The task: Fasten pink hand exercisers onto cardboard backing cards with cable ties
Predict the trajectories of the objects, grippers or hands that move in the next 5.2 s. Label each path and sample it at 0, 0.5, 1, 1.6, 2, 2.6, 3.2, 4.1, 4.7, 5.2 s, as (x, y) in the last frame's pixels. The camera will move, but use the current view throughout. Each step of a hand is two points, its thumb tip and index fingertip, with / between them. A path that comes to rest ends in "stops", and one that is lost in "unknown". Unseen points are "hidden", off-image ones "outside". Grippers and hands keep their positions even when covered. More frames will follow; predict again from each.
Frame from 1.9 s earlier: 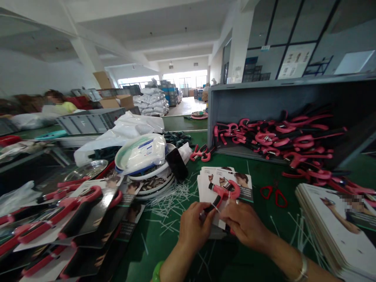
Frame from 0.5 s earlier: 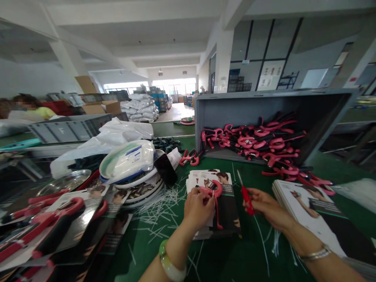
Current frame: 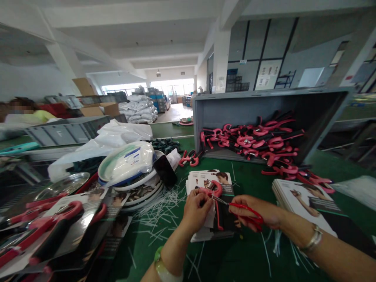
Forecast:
red-handled scissors: (242, 211) (237, 210) (232, 211) (229, 203) (235, 205) (236, 208) (237, 204) (210, 207) (210, 211) (214, 208)
left hand: (211, 199)/(210, 207) (207, 197)/(207, 205) (200, 209)/(199, 207) (204, 208)/(201, 204) (209, 211)/(206, 204) (210, 213)/(208, 208) (206, 213)/(207, 208) (204, 208)/(204, 205) (205, 212)/(206, 210) (211, 213)/(208, 209)
right hand: (228, 210)/(234, 213) (227, 204)/(229, 213) (233, 228)/(227, 213) (234, 219)/(227, 212) (243, 222)/(233, 213) (241, 228)/(232, 213) (248, 226)/(234, 213) (213, 208)/(209, 196) (215, 214)/(208, 194) (214, 219)/(209, 207)

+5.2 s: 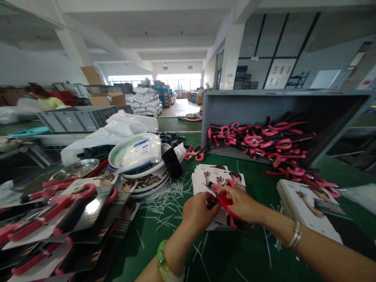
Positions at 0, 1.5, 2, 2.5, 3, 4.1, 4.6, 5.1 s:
red-handled scissors: (222, 201) (240, 199) (268, 182) (266, 188) (264, 195) hidden hidden hidden
pink hand exerciser on backing card: (226, 193) (226, 196) (228, 198) (193, 194) (69, 198) (43, 212) (24, 231) (7, 264)
stack of carded pink hand exercisers: (70, 210) (70, 210) (70, 210) (70, 210) (70, 210) (57, 228) (51, 241) (53, 257)
left hand: (219, 205)/(214, 201) (213, 205)/(215, 200) (210, 202)/(209, 197) (175, 202)/(171, 199) (12, 215)/(0, 214) outside (1, 222)/(11, 229) outside
right hand: (221, 210)/(216, 199) (241, 217)/(234, 205) (258, 190)/(260, 188) (242, 191)/(238, 187) (235, 202)/(231, 193) (86, 197)/(89, 208) (47, 223)/(86, 194) (67, 227)/(93, 203)

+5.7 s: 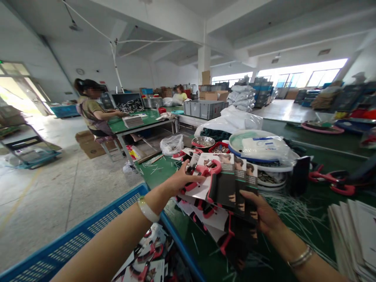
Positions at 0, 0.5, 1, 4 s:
pink hand exerciser on backing card: (211, 179) (124, 247) hidden hidden
stack of carded pink hand exercisers: (219, 190) outside hidden hidden
small stack of carded pink hand exercisers: (188, 156) (188, 156) (188, 156) (196, 161)
left hand: (204, 176)/(189, 160) (97, 265)/(106, 232) (162, 193)/(161, 188) (184, 161)/(177, 159)
right hand: (238, 192)/(235, 189) (159, 244)/(160, 212) (245, 221)/(252, 206) (208, 160)/(210, 158)

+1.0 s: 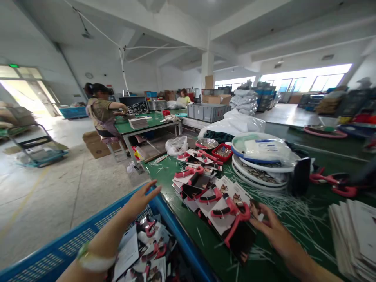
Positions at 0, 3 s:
left hand: (171, 188)/(168, 185) (189, 161)/(182, 159)
right hand: (248, 214)/(254, 202) (212, 160)/(214, 159)

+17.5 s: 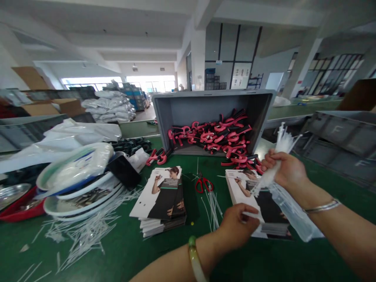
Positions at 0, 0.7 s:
bundle of white cable ties: (275, 161) (216, 215)
left hand: (258, 222)/(258, 214) (196, 256)/(197, 230)
right hand: (269, 156)/(271, 155) (236, 203)/(220, 191)

